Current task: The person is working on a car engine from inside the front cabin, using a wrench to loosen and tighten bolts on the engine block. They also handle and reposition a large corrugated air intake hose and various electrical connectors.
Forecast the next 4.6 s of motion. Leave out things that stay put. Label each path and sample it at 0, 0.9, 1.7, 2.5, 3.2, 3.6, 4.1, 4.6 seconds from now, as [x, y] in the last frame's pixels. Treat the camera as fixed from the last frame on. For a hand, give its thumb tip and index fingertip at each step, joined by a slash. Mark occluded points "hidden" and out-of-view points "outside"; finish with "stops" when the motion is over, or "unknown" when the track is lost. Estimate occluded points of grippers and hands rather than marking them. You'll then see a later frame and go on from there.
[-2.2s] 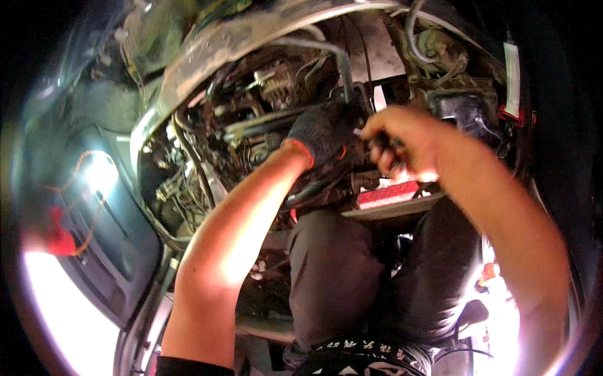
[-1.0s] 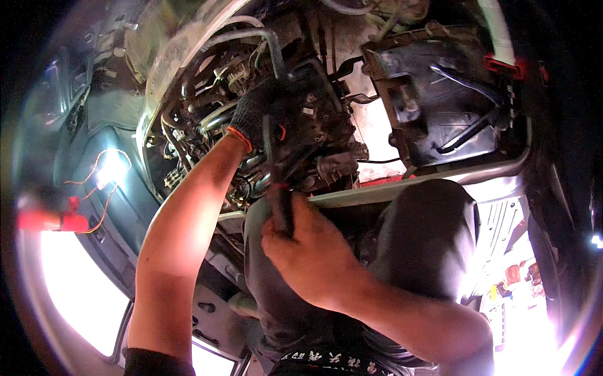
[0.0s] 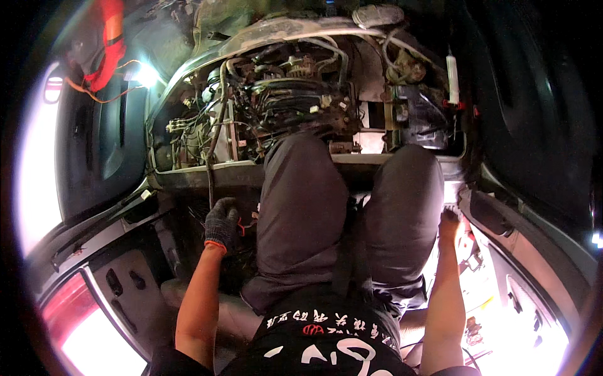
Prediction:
left hand: [231, 210]/[234, 201] [257, 166]/[261, 163] [254, 167]/[259, 164] [238, 115]/[231, 100] [226, 102]/[244, 113] [222, 82]/[257, 66] [304, 174]/[347, 100] [324, 261]/[324, 254]
right hand: [444, 213]/[444, 212] [408, 114]/[413, 113] [407, 49]/[406, 55] [273, 102]/[253, 105] [171, 171]/[223, 129] [243, 176]/[314, 114] [377, 210]/[380, 198] [353, 271]/[380, 261]

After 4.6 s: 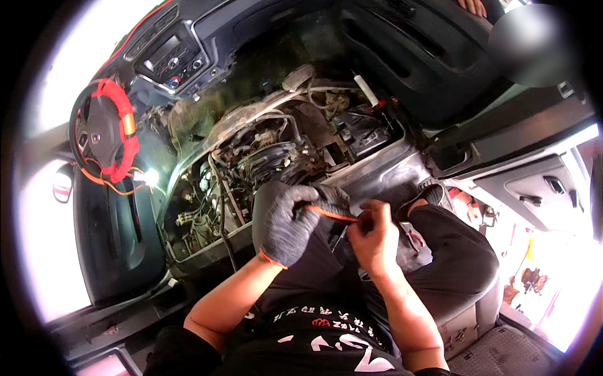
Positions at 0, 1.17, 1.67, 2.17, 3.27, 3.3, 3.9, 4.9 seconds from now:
left hand: [318, 207]/[313, 198] [347, 255]/[352, 240] [357, 206]/[360, 193] [380, 228]/[381, 212] [369, 209]/[369, 200] [368, 209]/[367, 199] [360, 218]/[360, 212] [301, 128]/[301, 137]
right hand: [351, 226]/[364, 207] [367, 222]/[366, 215] [352, 210]/[348, 202] [373, 175]/[372, 170] [347, 158]/[351, 154] [346, 157]/[350, 152] [333, 159]/[322, 162] [363, 163]/[364, 157]

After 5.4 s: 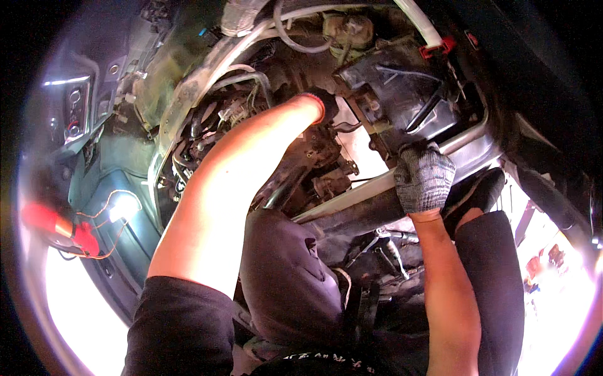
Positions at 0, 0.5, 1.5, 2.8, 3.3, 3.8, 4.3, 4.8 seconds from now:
corrugated air intake hose: [243, 14] [243, 14] [243, 14] outside [82, 78] [144, 170] [238, 152] [294, 84]
left hand: [332, 109]/[333, 105] [328, 136]/[344, 136] [356, 151]/[362, 152] outside [106, 111]/[71, 96] [248, 219]/[210, 199] [232, 232]/[206, 211] [262, 240]/[255, 232]
right hand: [403, 167]/[407, 157] [404, 167]/[407, 157] [407, 159]/[414, 158] [401, 166]/[406, 157] [403, 162]/[409, 152] [389, 137]/[391, 128] [292, 126]/[283, 128] [330, 98]/[333, 69]

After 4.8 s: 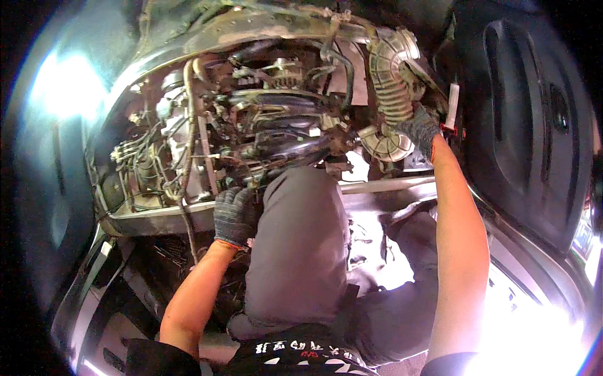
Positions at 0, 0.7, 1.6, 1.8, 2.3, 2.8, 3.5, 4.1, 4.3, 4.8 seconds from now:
corrugated air intake hose: [393, 99] [384, 125] [374, 124] [376, 125] [338, 111] [280, 99] [338, 119] [319, 84] [299, 90] [333, 37]
dark metal throttle body: hidden hidden hidden hidden hidden hidden hidden [403, 23] [411, 27] [363, 102]
left hand: [251, 203]/[249, 192] [246, 199]/[239, 192] [247, 198]/[243, 193] [245, 201]/[242, 194] [234, 202]/[231, 186] [301, 144]/[270, 119] [355, 153]/[314, 134] [326, 132]/[278, 115] [308, 134]/[258, 125] [344, 83]/[297, 67]
right hand: [388, 117]/[393, 100] [378, 156]/[380, 133] [367, 116]/[371, 117] [369, 117]/[370, 114] [334, 145]/[322, 119] [375, 61]/[363, 57] [397, 28]/[390, 27] [408, 5]/[397, 4] [422, 9]/[407, 4] [382, 92]/[367, 85]

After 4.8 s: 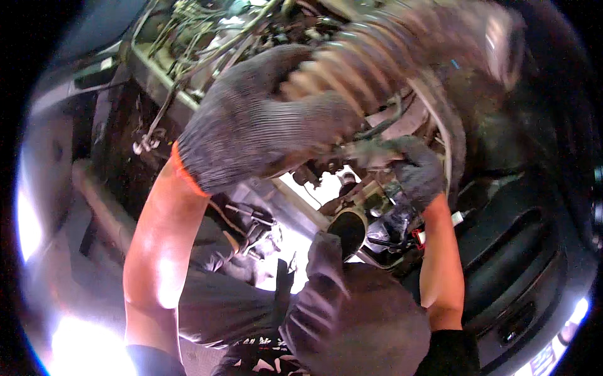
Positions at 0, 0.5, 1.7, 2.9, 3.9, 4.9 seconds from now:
corrugated air intake hose: [363, 64] [371, 114] [353, 127] stops
dark metal throttle body: [373, 153] [339, 160] [323, 162] [381, 179] [360, 165] hidden
left hand: [330, 112]/[323, 66] [350, 141]/[349, 103] [307, 165]/[310, 150] [318, 153]/[323, 139] [321, 152]/[326, 131] [330, 154]/[324, 138]
right hand: [396, 163]/[391, 145] [343, 161]/[341, 147] [333, 161]/[337, 151] [379, 172]/[374, 163] [356, 167]/[355, 159] [317, 164]/[303, 157]

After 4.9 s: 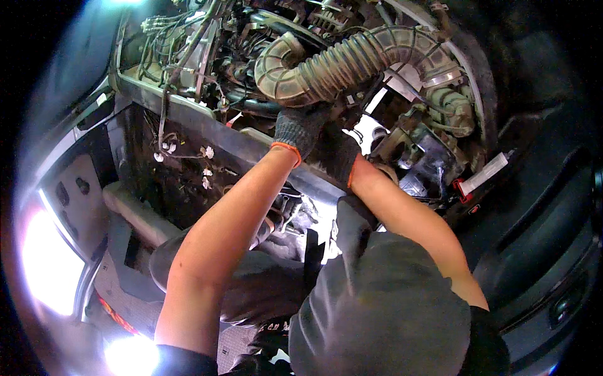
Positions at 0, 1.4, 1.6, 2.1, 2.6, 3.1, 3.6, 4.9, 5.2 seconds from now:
corrugated air intake hose: [341, 66] [341, 66] [341, 66] [341, 66] [341, 66] [341, 66] [334, 54] [351, 57] [351, 57]
dark metal throttle body: hidden [305, 187] [304, 191] [300, 193] [298, 195] [303, 190] [295, 187] [306, 189] [325, 170]
left hand: [335, 107]/[326, 91] [324, 134]/[324, 125] [325, 135]/[325, 127] [326, 148]/[322, 137] [316, 151]/[323, 131] [316, 148]/[318, 128] [309, 102]/[314, 85] [307, 106]/[312, 90] [310, 118]/[315, 105]
right hand: [328, 122]/[311, 117] [295, 173]/[288, 163] [294, 195]/[287, 168] [296, 180]/[293, 182] [294, 182]/[291, 182] [290, 169]/[283, 175] [294, 171]/[288, 175] [299, 182]/[296, 178] [311, 176]/[304, 171]

